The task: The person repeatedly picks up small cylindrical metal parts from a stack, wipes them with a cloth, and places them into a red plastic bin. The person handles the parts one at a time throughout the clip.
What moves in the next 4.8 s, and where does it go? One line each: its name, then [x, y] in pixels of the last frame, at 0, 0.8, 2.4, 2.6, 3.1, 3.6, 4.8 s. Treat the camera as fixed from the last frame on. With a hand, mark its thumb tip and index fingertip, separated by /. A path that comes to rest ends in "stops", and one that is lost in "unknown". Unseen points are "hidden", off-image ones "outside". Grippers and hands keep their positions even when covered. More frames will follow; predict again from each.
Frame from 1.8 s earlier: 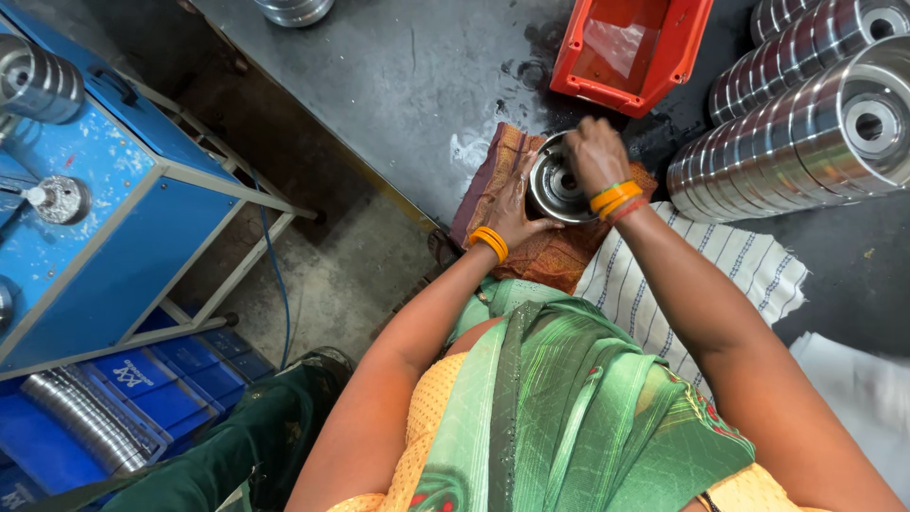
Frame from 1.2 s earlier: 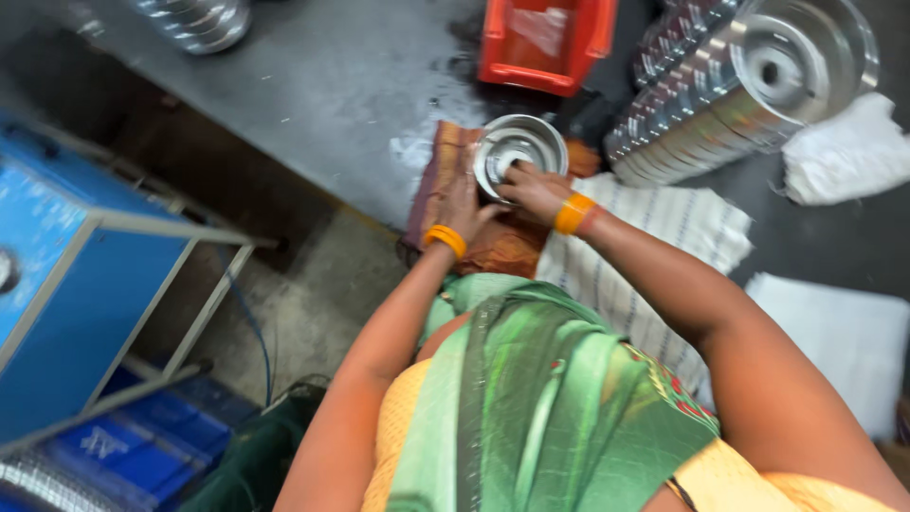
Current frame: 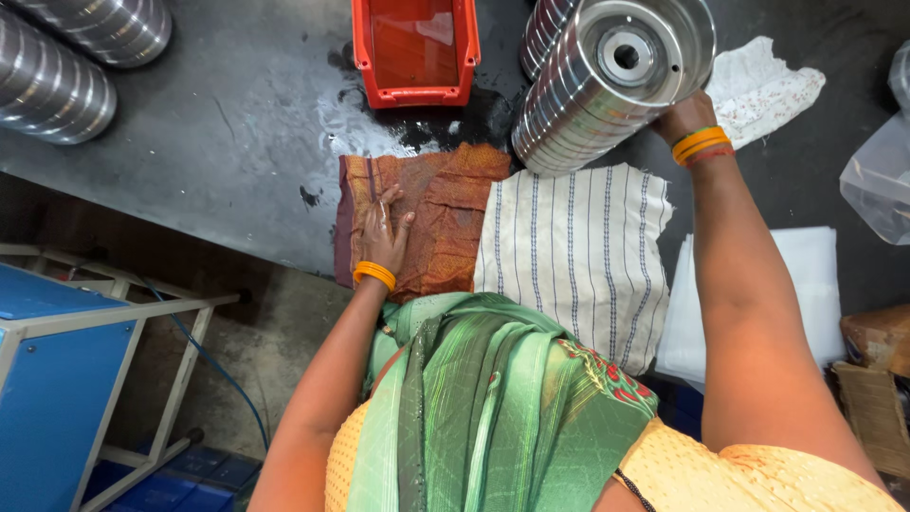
shiny cylindrical metal part: hidden hidden outside [244, 69] [450, 213] [427, 221] [396, 192]
small dark wiping rag: hidden [473, 210] [407, 91] [444, 89] [455, 196] [425, 214] [412, 195]
left hand: [411, 213]/[395, 189] [473, 234]/[482, 194] [147, 14]/outside [271, 107]/[258, 90] [420, 206]/[441, 224] [385, 214]/[405, 223] [352, 180]/[363, 170]
right hand: [646, 117]/[648, 94] [485, 182]/[472, 174] [404, 92]/[404, 78] [431, 92]/[431, 75] [437, 196]/[437, 185] [413, 208]/[415, 200] [404, 195]/[411, 181]

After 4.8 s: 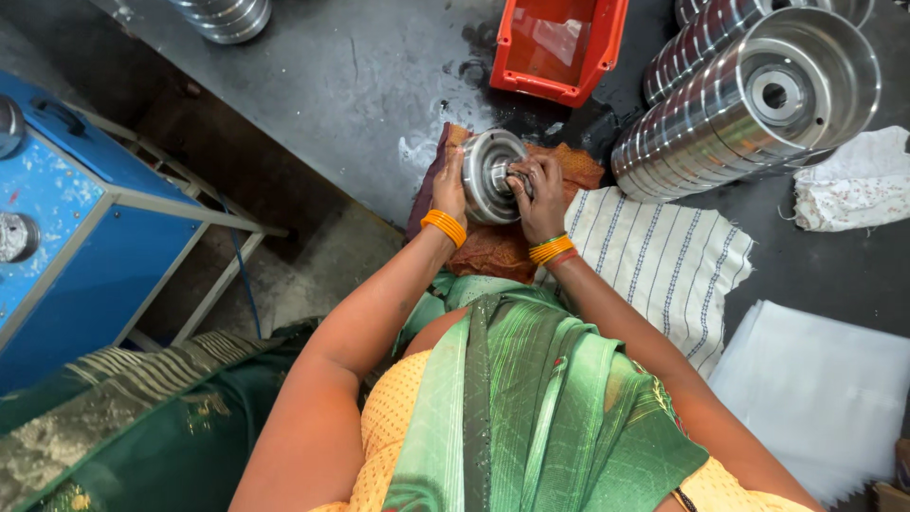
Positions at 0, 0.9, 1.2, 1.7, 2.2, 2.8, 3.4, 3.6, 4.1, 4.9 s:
shiny cylindrical metal part: [493, 175] [515, 188] [513, 192] [517, 193] [532, 188] [813, 198] [846, 141] stops
shiny cylindrical metal part: outside outside outside outside outside outside outside outside outside [515, 200]
small dark wiping rag: [518, 179] [524, 189] [530, 198] hidden hidden hidden hidden [792, 243] [639, 304] [526, 208]
left hand: [458, 152]/[468, 146] [511, 241]/[488, 184] [510, 242]/[483, 188] [509, 242]/[486, 190] [498, 210]/[473, 163] [488, 198]/[478, 171] [460, 152]/[455, 124] [415, 57]/[398, 22] outside [494, 189]/[505, 190]
right hand: [511, 177]/[520, 166] [523, 198]/[516, 179] [541, 198]/[522, 190] [542, 204]/[539, 188] [519, 238]/[517, 211] [759, 239]/[788, 223] [827, 165]/[853, 146] [819, 231]/[814, 224] [640, 304]/[647, 276] [502, 190]/[507, 180]

